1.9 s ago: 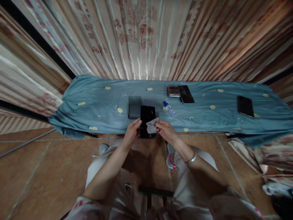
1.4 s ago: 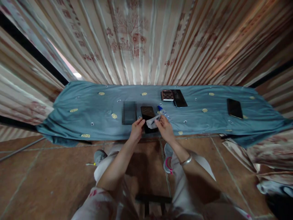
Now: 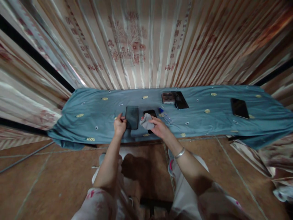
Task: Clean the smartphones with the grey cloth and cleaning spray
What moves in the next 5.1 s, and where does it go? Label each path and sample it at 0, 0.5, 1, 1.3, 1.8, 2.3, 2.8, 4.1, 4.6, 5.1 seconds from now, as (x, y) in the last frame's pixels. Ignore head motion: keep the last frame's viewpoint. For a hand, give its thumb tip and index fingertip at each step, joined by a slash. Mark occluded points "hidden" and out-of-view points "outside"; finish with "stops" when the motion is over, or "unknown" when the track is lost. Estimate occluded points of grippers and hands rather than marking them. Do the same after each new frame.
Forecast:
dark teal phone case: (132, 117) (134, 128) (135, 134) (133, 135) (129, 129) (131, 134) (131, 135) (123, 129) stops
small grey cloth: (147, 122) (143, 117) (134, 122) (131, 124) (125, 136) (132, 125) (137, 123) (129, 137) (125, 143) (129, 133)
left hand: (126, 120)/(123, 114) (130, 131)/(129, 125) (131, 137)/(131, 125) (129, 136)/(130, 124) (123, 130)/(124, 122) (127, 132)/(127, 124) (127, 132)/(128, 125) (117, 127)/(116, 120) stops
right hand: (148, 119)/(145, 117) (143, 119)/(141, 114) (137, 125)/(131, 121) (134, 127)/(126, 123) (129, 141)/(120, 140) (137, 130)/(129, 125) (140, 127)/(134, 121) (134, 141)/(126, 137) (129, 147)/(120, 142) (134, 139)/(126, 132)

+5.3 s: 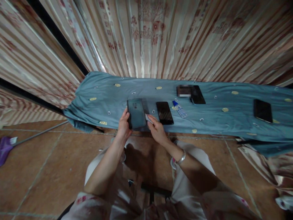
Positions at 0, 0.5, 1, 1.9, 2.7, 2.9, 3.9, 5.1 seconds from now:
dark teal phone case: (136, 114) (147, 119) (148, 126) (149, 126) (148, 124) (148, 122) (143, 124) (139, 118)
small grey cloth: (148, 118) (157, 111) (154, 110) (157, 111) (160, 111) (160, 111) (146, 113) (135, 126)
left hand: (130, 112)/(129, 106) (140, 117)/(140, 110) (146, 122)/(148, 116) (145, 122)/(145, 116) (146, 121)/(144, 115) (153, 129)/(143, 113) (142, 117)/(148, 121) (132, 113)/(146, 116)
right hand: (149, 121)/(145, 115) (156, 112)/(153, 108) (156, 113)/(151, 108) (159, 111)/(154, 108) (160, 110)/(160, 111) (160, 109)/(160, 109) (149, 121)/(142, 112) (144, 137)/(132, 129)

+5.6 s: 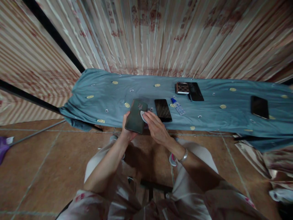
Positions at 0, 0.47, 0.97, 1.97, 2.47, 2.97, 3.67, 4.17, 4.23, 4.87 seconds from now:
black smartphone: (163, 110) (163, 110) (163, 110) (163, 110) (162, 108) (164, 107) (152, 112) (147, 112) stops
dark teal phone case: (136, 117) (141, 119) (136, 116) (131, 113) (135, 114) (144, 115) (143, 114) hidden hidden hidden
small grey cloth: (143, 116) (151, 110) (146, 117) (147, 107) (157, 107) stops
left hand: (130, 112)/(138, 111) (135, 115)/(145, 114) (130, 113)/(138, 114) (131, 110)/(132, 112) (137, 112)/(135, 113) (147, 117)/(142, 112) (148, 118)/(146, 114) (145, 114)/(145, 116) (145, 114)/(145, 116) (146, 114)/(147, 114)
right hand: (150, 124)/(141, 115) (153, 113)/(149, 105) (147, 122)/(141, 115) (148, 107)/(146, 101) (153, 116)/(164, 102) (159, 115)/(168, 102) (152, 123)/(153, 106) (147, 125)/(148, 109) (146, 126)/(148, 109) (144, 126)/(147, 111)

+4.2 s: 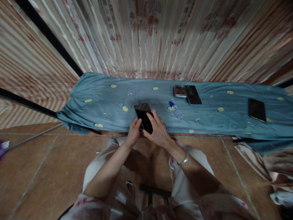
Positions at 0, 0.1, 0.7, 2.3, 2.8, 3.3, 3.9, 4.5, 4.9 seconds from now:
black smartphone: (145, 117) (145, 117) (145, 118) (144, 119) (144, 118) (147, 116) (147, 116) (147, 115) (151, 110)
left hand: (143, 119)/(144, 120) (143, 118)/(143, 120) (144, 118)/(146, 117) (142, 117)/(142, 119) (140, 121)/(142, 117) (146, 129)/(145, 118) (147, 131)/(145, 117) (142, 116)/(144, 115) (146, 111)/(146, 113)
right hand: (145, 129)/(146, 113) (144, 130)/(146, 113) (143, 130)/(145, 115) (147, 131)/(147, 127) (149, 131)/(147, 125) (152, 127)/(150, 122) (150, 128)/(150, 122) (150, 127)/(149, 123) (156, 121)/(153, 119)

